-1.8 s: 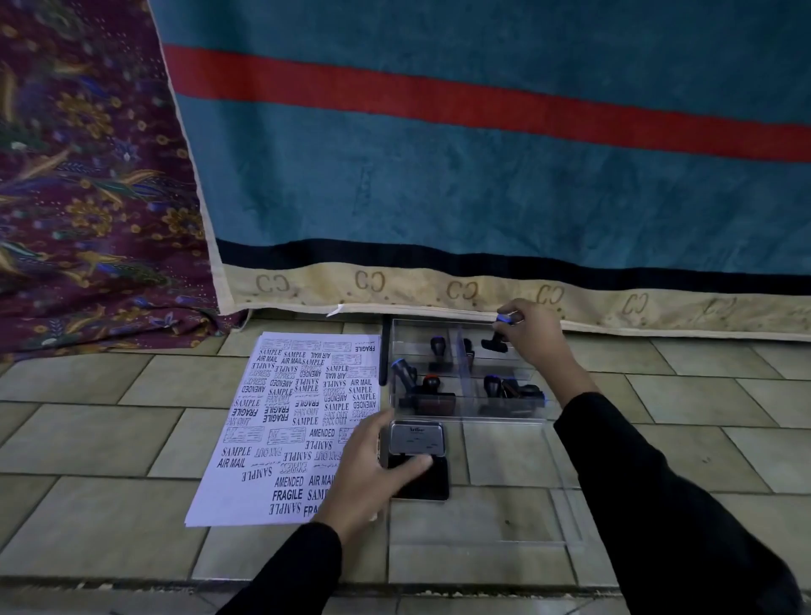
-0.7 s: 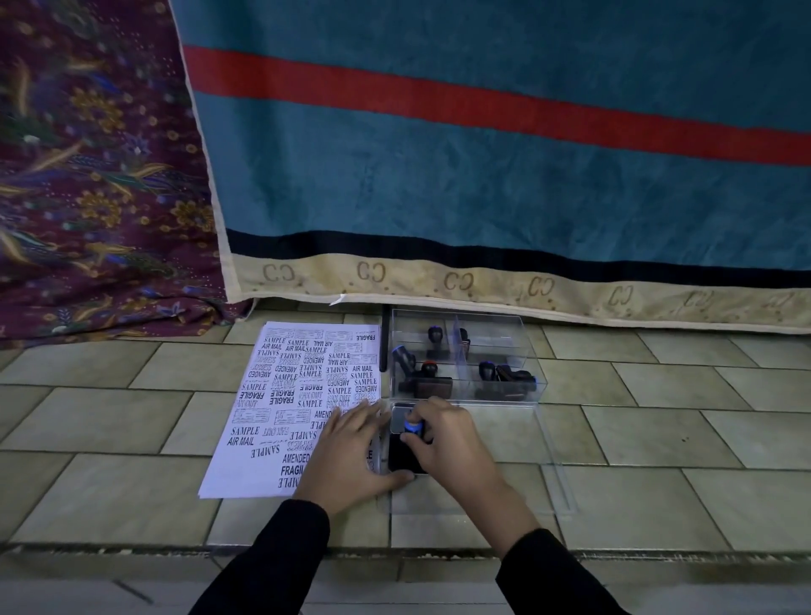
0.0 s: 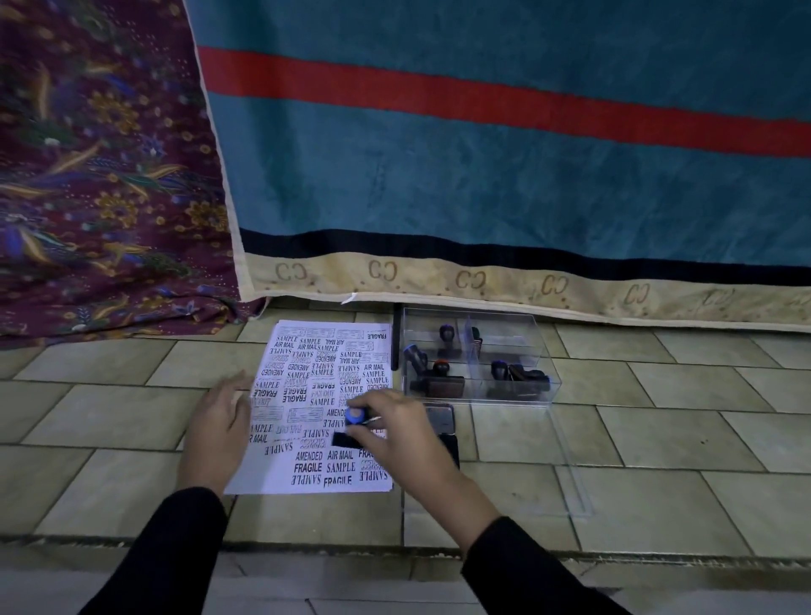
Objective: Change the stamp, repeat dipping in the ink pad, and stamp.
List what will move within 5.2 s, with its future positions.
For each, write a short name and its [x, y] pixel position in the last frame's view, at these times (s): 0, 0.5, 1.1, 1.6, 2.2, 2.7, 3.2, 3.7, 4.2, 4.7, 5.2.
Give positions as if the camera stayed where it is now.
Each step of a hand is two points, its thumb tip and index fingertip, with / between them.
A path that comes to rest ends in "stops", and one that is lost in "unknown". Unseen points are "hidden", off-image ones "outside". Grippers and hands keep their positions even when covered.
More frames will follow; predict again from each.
black stamp with light blue cap: [352, 426] [270, 440] [268, 452] [274, 446] [443, 318] [435, 330] [432, 337] stops
black stamp with dark blue cap: [476, 339] [476, 339] [476, 339] [476, 339] [476, 339] [476, 339] [476, 339] [476, 333] [481, 328] [453, 396] [432, 449]
left hand: [246, 398]/[259, 381] [235, 423]/[245, 399] [236, 423]/[246, 399] [232, 411]/[242, 396] [445, 470]/[394, 379] [442, 472]/[404, 393] stops
right hand: [347, 423]/[346, 403] [273, 434]/[271, 419] [283, 443]/[279, 445] [279, 440]/[273, 430] [446, 316]/[447, 301] [444, 320]/[438, 320] [495, 330]/[487, 326] [478, 332]/[483, 328] [488, 331]/[488, 319] [449, 400]/[448, 377] [428, 448]/[430, 430]

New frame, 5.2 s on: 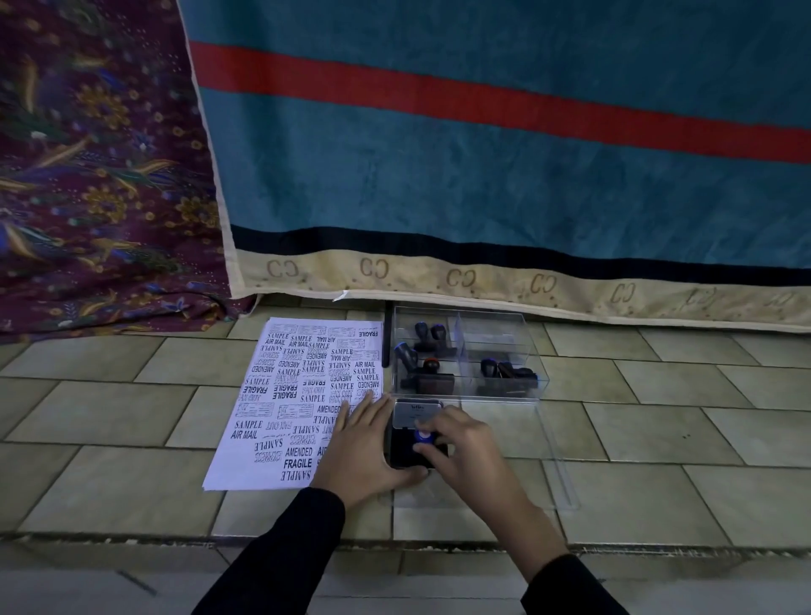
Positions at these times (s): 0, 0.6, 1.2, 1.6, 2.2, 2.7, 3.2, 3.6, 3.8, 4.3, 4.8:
black stamp with dark blue cap: [421, 443] [423, 446] [265, 446] [258, 455] [258, 460] [416, 325] [429, 315] [407, 330] stops
black stamp with indigo cap: [523, 373] [523, 373] [523, 373] [523, 373] [523, 373] [523, 373] [523, 373] [523, 373] [523, 373] [515, 369] [507, 365]
left hand: [428, 467]/[395, 390] [352, 396]/[367, 377] [219, 415]/[225, 396] [220, 415]/[226, 396] [220, 417]/[227, 396] [260, 395]/[261, 373] [431, 478]/[392, 387] [429, 472]/[394, 389] [432, 469]/[394, 388] stops
right hand: [417, 443]/[420, 425] [417, 444]/[421, 428] [268, 440]/[260, 420] [265, 446]/[258, 438] [265, 459]/[258, 447] [418, 322]/[432, 309] [429, 314]/[431, 306] [418, 323]/[412, 324] [442, 314]/[436, 304] [505, 367]/[517, 359] [489, 356]/[506, 357]

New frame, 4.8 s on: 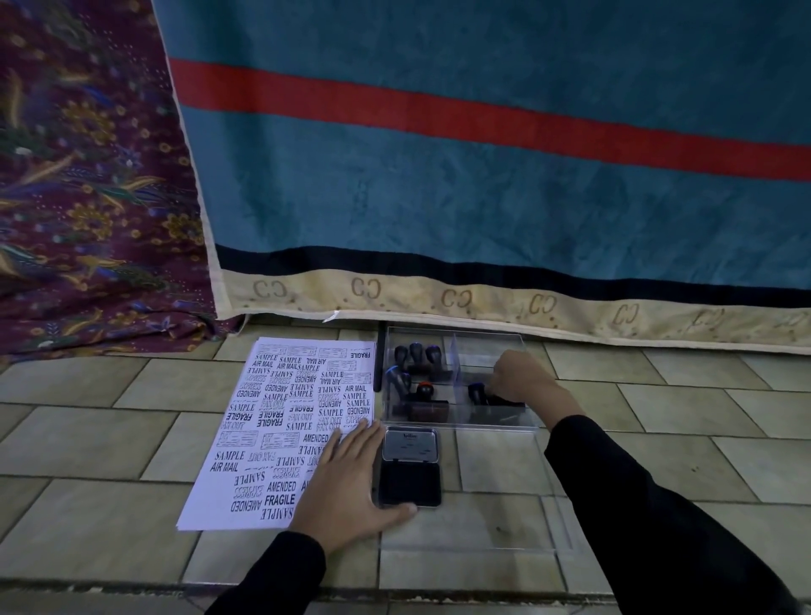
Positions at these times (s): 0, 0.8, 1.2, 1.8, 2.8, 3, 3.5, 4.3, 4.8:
black stamp with indigo cap: [504, 392] [502, 385] [463, 394] [410, 468] [409, 467] [408, 473] [411, 470] [232, 503] [220, 513]
left hand: [419, 503]/[384, 416] [419, 503]/[385, 417] [419, 504]/[385, 417] [419, 505]/[386, 419] [417, 505]/[386, 420] [414, 502]/[386, 420] [303, 417]/[319, 396] [211, 446]/[215, 422] [210, 447]/[216, 421]
right hand: [485, 381]/[504, 382] [513, 390]/[509, 383] [475, 406]/[468, 385] [407, 471]/[398, 444] [402, 467]/[405, 445] [402, 471]/[406, 460] [403, 466]/[408, 451] [229, 497]/[235, 480] [227, 501]/[232, 495]

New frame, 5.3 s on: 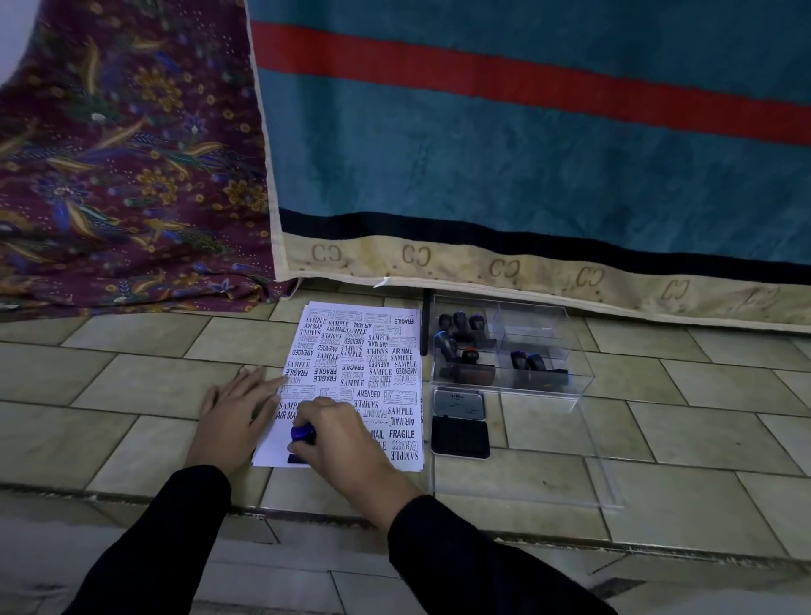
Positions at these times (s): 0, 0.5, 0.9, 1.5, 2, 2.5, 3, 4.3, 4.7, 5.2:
black stamp with indigo cap: [302, 443] [514, 293] [491, 367] [463, 423] [462, 424] [465, 412] [462, 415] [269, 411] [266, 416] [290, 394]
left hand: [274, 394]/[285, 373] [277, 396]/[286, 380] [279, 396]/[283, 376] [449, 454]/[434, 398] [452, 451]/[437, 401] [452, 453]/[438, 403] [413, 403]/[420, 381] [251, 410]/[269, 378] [251, 411]/[269, 378] [250, 401]/[265, 373]
right hand: [299, 439]/[304, 428] [516, 286]/[530, 276] [482, 378]/[485, 349] [454, 430]/[453, 405] [451, 428]/[451, 412] [457, 413]/[456, 398] [455, 414]/[454, 396] [273, 406]/[257, 387] [276, 414]/[268, 406] [291, 395]/[292, 378]

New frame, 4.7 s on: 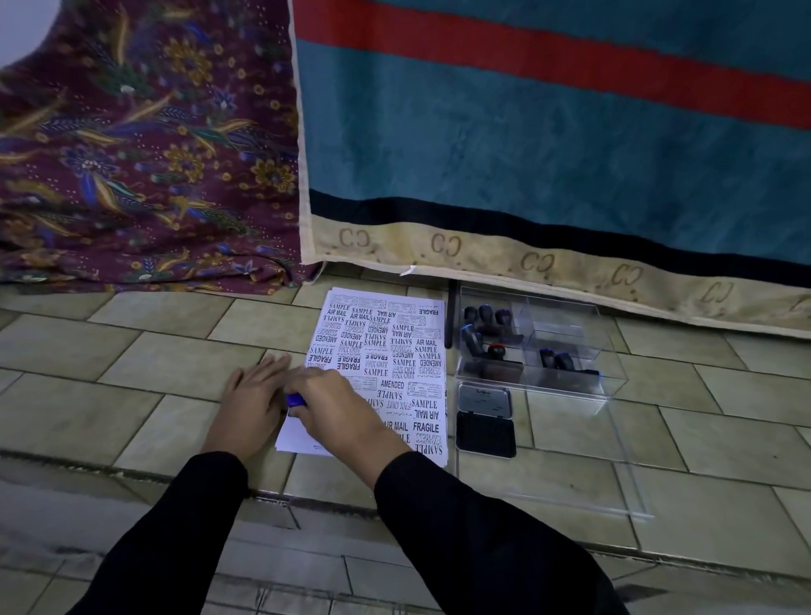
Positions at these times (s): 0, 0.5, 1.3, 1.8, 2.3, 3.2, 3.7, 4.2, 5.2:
black stamp with indigo cap: [294, 403] [318, 383] [513, 305] [502, 315] stops
black stamp with purple cap: [547, 360] [547, 360] [547, 360] [547, 360] [551, 358] [520, 385] [498, 427] [499, 430] [463, 398]
left hand: [274, 395]/[292, 363] [273, 385]/[288, 359] [488, 465]/[453, 375] [487, 453]/[457, 373] [485, 451]/[458, 374] [485, 450]/[460, 380] [484, 453]/[459, 380] [483, 453]/[459, 380] [308, 343]/[321, 328]
right hand: [302, 401]/[294, 393] [318, 383]/[318, 366] [513, 302]/[515, 294] [548, 302]/[536, 294] [553, 349]/[547, 347] [513, 391]/[513, 363] [488, 429]/[487, 404] [489, 433]/[490, 408] [455, 399]/[458, 373]

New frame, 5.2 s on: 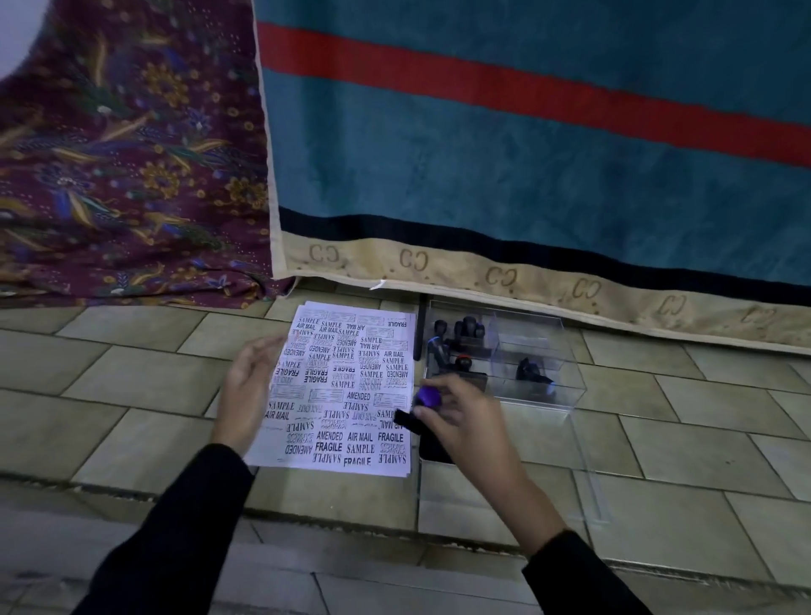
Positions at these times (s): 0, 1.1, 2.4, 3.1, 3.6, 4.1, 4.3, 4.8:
black stamp with purple cap: [421, 408] [260, 422] [540, 330] [531, 340] stops
black stamp with blue cap: [540, 379] [540, 379] [540, 379] [540, 379] [535, 369] [468, 400] [461, 422] [453, 430]
left hand: [274, 355]/[287, 340] [240, 408]/[266, 375] [404, 437]/[392, 377] [449, 465]/[423, 384] [447, 461]/[423, 385] [446, 458]/[425, 386] stops
right hand: [413, 409]/[417, 384] [268, 419]/[260, 403] [545, 325]/[551, 317] [548, 330]/[546, 324] [528, 374]/[543, 364] [462, 412]/[460, 387] [455, 429]/[452, 406] [449, 431]/[444, 413]

